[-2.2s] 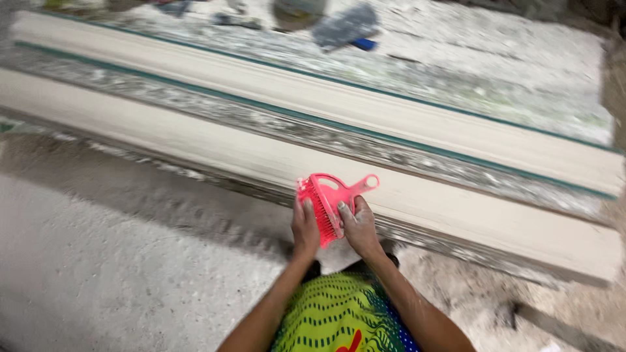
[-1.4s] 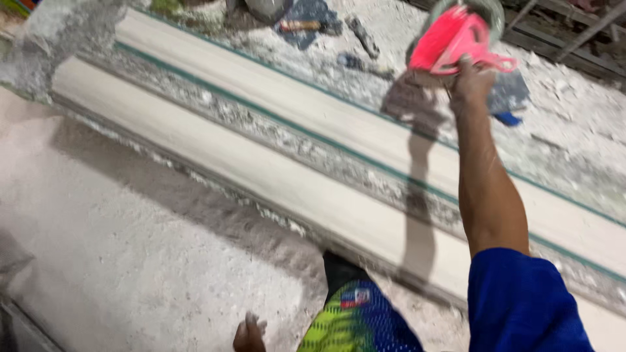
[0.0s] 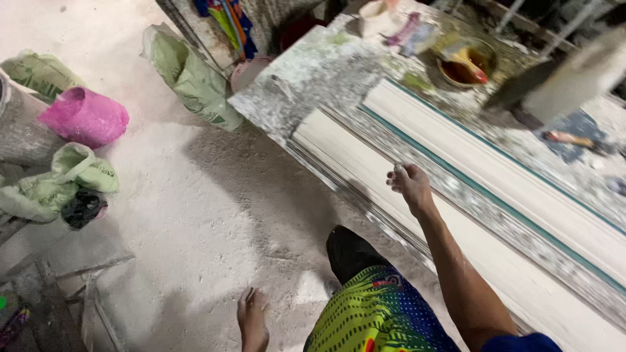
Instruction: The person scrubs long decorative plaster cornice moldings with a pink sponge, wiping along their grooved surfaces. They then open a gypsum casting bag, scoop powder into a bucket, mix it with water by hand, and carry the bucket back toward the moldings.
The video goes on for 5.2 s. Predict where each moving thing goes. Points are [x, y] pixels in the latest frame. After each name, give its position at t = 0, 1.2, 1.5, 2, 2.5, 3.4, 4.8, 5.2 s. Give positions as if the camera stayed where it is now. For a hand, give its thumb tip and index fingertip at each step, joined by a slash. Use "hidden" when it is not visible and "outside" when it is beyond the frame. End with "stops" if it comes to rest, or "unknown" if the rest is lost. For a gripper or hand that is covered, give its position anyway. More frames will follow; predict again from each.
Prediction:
plaster-coated reddish bucket: [378, 18] outside [245, 36] [154, 65] [152, 66] hidden hidden hidden
crumpled green sack with rolled rim: [31, 198] [31, 198] [31, 198] [31, 198] [31, 198] [31, 198] [20, 188] [20, 211]
open green sack with some powder: [86, 169] [86, 169] [86, 169] [86, 169] [86, 169] [86, 169] [75, 163] [69, 165]
left hand: [256, 292]/[251, 288] [195, 162]/[196, 166] [189, 98]/[195, 99] [148, 93]/[169, 91] [143, 88]/[167, 89] [115, 168]/[125, 169] [12, 185]/outside outside/[2, 225]
right hand: [398, 164]/[393, 166] [353, 14]/[347, 21] [293, 81]/[288, 87] [247, 76]/[238, 95] [235, 94]/[238, 97] [304, 68]/[309, 76] [73, 161]/[93, 166] [77, 165]/[88, 162]

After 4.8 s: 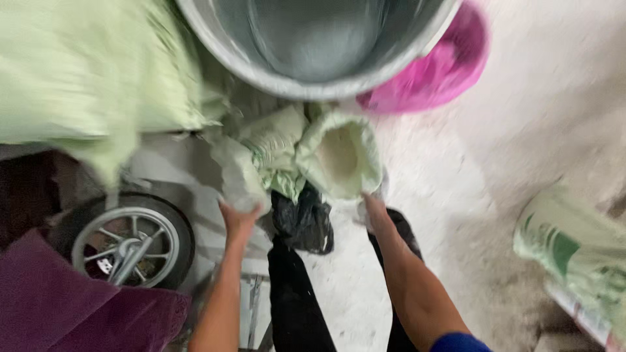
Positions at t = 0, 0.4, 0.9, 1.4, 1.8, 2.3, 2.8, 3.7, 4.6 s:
crumpled green sack with rolled rim: [256, 159] [237, 193] [247, 173] [159, 188] [95, 185] stops
open green sack with some powder: [340, 154] [340, 164] [379, 203] [346, 218] [269, 215] [175, 185] [154, 170] stops
full green gypsum casting bag: [78, 68] [78, 68] [78, 68] [78, 68] [78, 68] [78, 68] [78, 68] outside [30, 78]
left hand: [268, 188]/[212, 177] [220, 223]/[210, 217] [260, 191]/[246, 179] [108, 197]/[96, 206] [115, 204]/[95, 219] [109, 194]/[102, 193] [206, 251]/[195, 243] [131, 80]/[171, 70] [90, 247]/[100, 241]
right hand: [356, 183]/[361, 188] [355, 190]/[363, 183] [400, 252]/[401, 247] [381, 271]/[384, 253] [296, 246]/[306, 227] [211, 174]/[222, 158] [300, 192]/[302, 183] outside [112, 148]/[138, 139]

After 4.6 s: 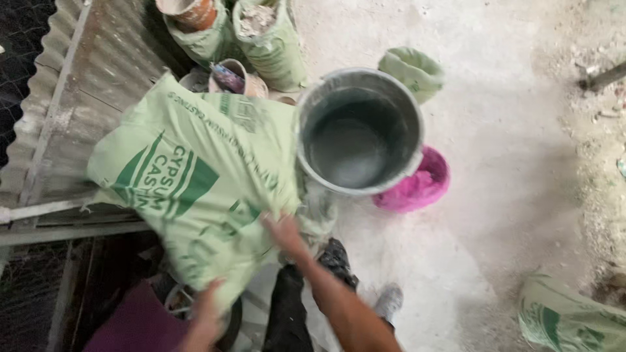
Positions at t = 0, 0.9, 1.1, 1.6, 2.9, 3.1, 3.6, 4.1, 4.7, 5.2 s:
full green gypsum casting bag: [201, 186] outside outside [452, 346] [438, 331] [421, 310] [380, 258] [371, 235] [377, 236] [382, 236]
left hand: [219, 279]/[217, 280] [388, 349]/outside [426, 335]/[406, 341] [438, 325]/[421, 321] [410, 332]/[407, 345] [391, 329]/[393, 340] [379, 316]/[392, 324] [397, 267]/[409, 279] [399, 265]/[413, 266] [404, 236]/[385, 238]
right hand: [263, 216]/[266, 215] outside outside outside outside [470, 320]/[469, 333] [407, 236]/[418, 240] [365, 239]/[368, 231] [374, 239]/[380, 233] [408, 205]/[407, 208]

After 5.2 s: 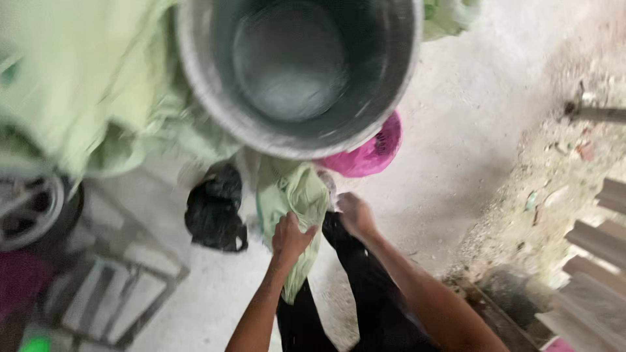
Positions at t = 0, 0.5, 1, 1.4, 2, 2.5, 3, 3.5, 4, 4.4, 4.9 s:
full green gypsum casting bag: [291, 210] [284, 225] [290, 216] [289, 214] [286, 210] [285, 208] [287, 215] [286, 215] [286, 214] stops
metal knife: hidden hidden [389, 158] [345, 224] [298, 233] [300, 243] [323, 248] [303, 219] [295, 235] [303, 247] [290, 244]
left hand: [315, 224]/[294, 213] [300, 250]/[294, 258] [283, 250]/[273, 253] [289, 233]/[280, 221] [287, 231]/[290, 233] [293, 236]/[293, 242] [280, 234]/[284, 229] [278, 232]/[275, 238] [288, 231]/[286, 232] [292, 237]/[294, 241] [295, 244]/[294, 248]
right hand: [337, 194]/[335, 193] [356, 142]/[361, 130] [382, 174]/[385, 175] [341, 232]/[339, 242] [306, 239]/[311, 241] [310, 249]/[315, 245] [324, 259]/[331, 260] [307, 227]/[312, 227] [299, 236]/[304, 232] [316, 253]/[321, 245] [301, 247]/[309, 246]

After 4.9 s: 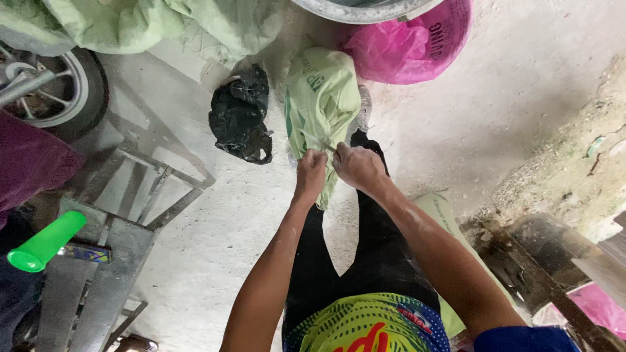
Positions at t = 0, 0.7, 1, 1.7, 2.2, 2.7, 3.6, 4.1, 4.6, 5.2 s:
metal knife: [323, 145] [358, 164] [329, 131] [349, 134] [343, 180] [335, 236] [429, 48] stops
white stitching string: hidden hidden hidden hidden [287, 255] [315, 228] [140, 166] hidden hidden hidden
left hand: [326, 151]/[324, 156] [319, 153]/[320, 156] [307, 130]/[312, 135] [290, 196]/[291, 207] [233, 317]/[231, 328] [325, 166]/[338, 178] outside [339, 333]/[362, 294] outside outside/[416, 333]
right hand: [333, 154]/[342, 154] [363, 180]/[369, 179] [328, 140]/[336, 141] [328, 151]/[340, 157] [309, 200]/[312, 206] [327, 268]/[325, 260] [343, 113]/[333, 111] [362, 285]/[337, 276] outside outside

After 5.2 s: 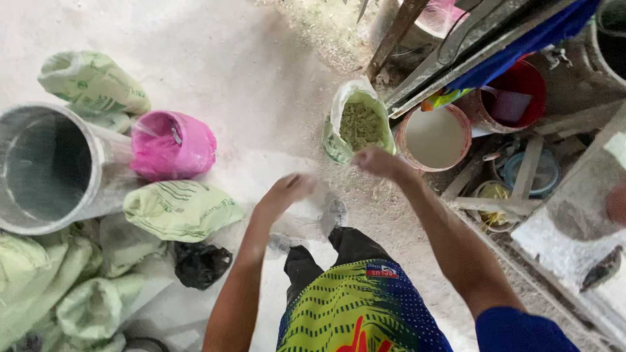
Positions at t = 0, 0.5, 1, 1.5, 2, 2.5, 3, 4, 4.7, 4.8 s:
full green gypsum casting bag: [181, 209] [181, 209] [181, 209] [181, 209] [182, 205] [169, 202] [186, 203] [180, 206] [187, 215] [181, 208]
left hand: [308, 180]/[308, 178] [277, 279]/[280, 277] [252, 261]/[251, 267] [173, 250]/[178, 248] [149, 206]/[150, 212] [135, 207]/[128, 205] [171, 238]/[149, 224] [127, 217]/[105, 222] [133, 206]/[134, 208] [136, 201]/[115, 197]
right hand: [351, 159]/[347, 167] [350, 88]/[359, 79] [344, 117]/[347, 111] [284, 180]/[293, 183] [152, 204]/[167, 194] [143, 195]/[147, 192] [193, 185]/[189, 179] [162, 169]/[168, 159] [163, 199]/[167, 195] [151, 194]/[161, 191]

